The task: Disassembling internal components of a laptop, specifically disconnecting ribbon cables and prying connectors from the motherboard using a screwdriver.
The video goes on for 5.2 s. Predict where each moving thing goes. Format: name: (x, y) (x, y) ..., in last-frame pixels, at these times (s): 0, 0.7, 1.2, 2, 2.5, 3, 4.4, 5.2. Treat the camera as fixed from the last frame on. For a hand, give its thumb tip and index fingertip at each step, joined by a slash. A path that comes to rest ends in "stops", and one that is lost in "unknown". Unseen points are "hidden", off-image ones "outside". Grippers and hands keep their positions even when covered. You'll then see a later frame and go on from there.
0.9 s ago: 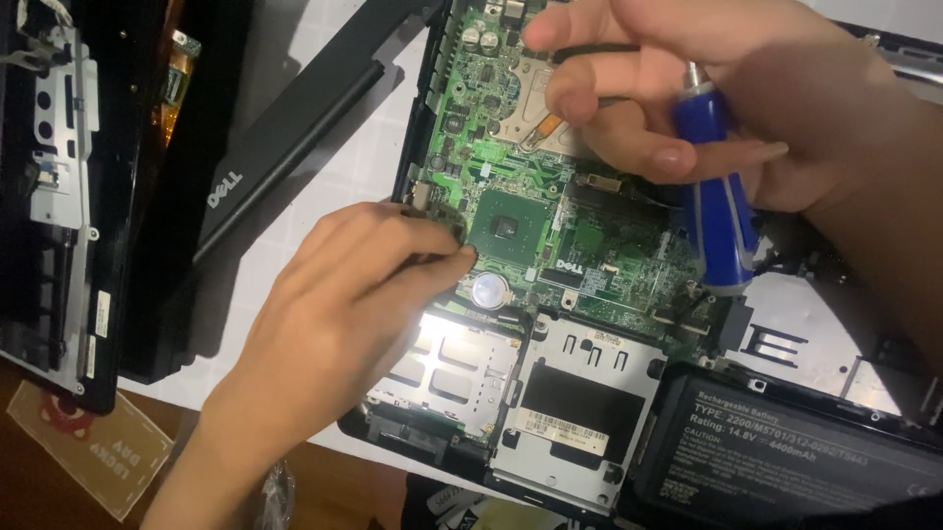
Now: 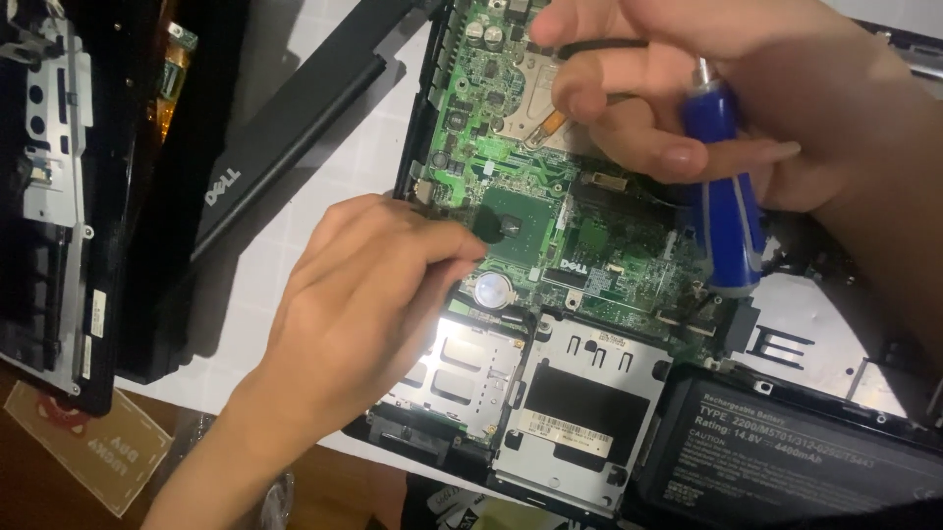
blue-handled screwdriver: (715, 147) (718, 146) (717, 147) (646, 143) (136, 165) (232, 196) (262, 209) (250, 223)
left hand: (471, 254)/(471, 256) (476, 301)/(474, 271) (470, 335)/(478, 293) (563, 282)/(614, 246) outside/(134, 96) (218, 176)/(252, 157) (248, 184)/(284, 178) (236, 199)/(264, 195)
right hand: outside/(543, 63) outside/(543, 56) outside/(544, 49) outside (505, 258)/(532, 279) (520, 362)/(516, 289) (537, 367)/(508, 287) (529, 381)/(506, 293)

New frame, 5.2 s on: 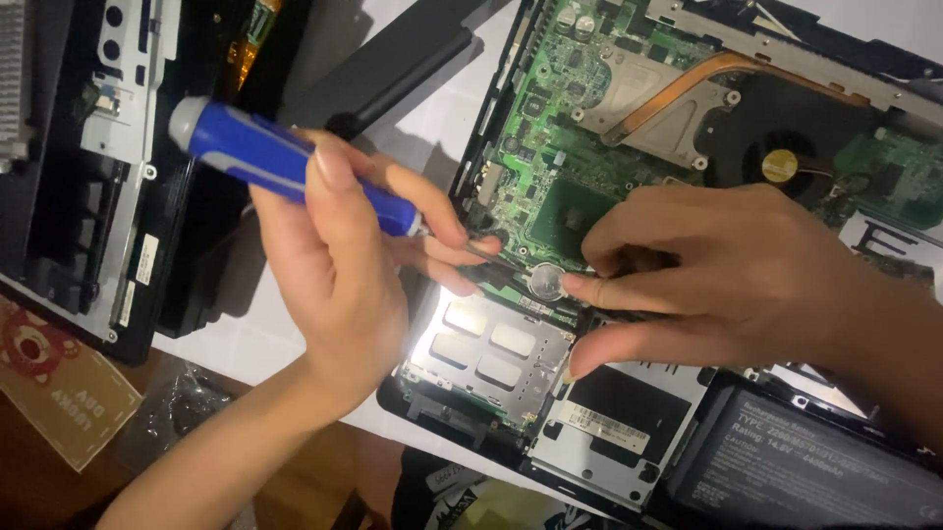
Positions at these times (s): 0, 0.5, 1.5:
left hand: (343, 167)/(364, 167) (339, 160)/(368, 167) (315, 170)/(362, 163)
right hand: (576, 379)/(569, 291) (578, 382)/(558, 295) (579, 299)/(550, 275)

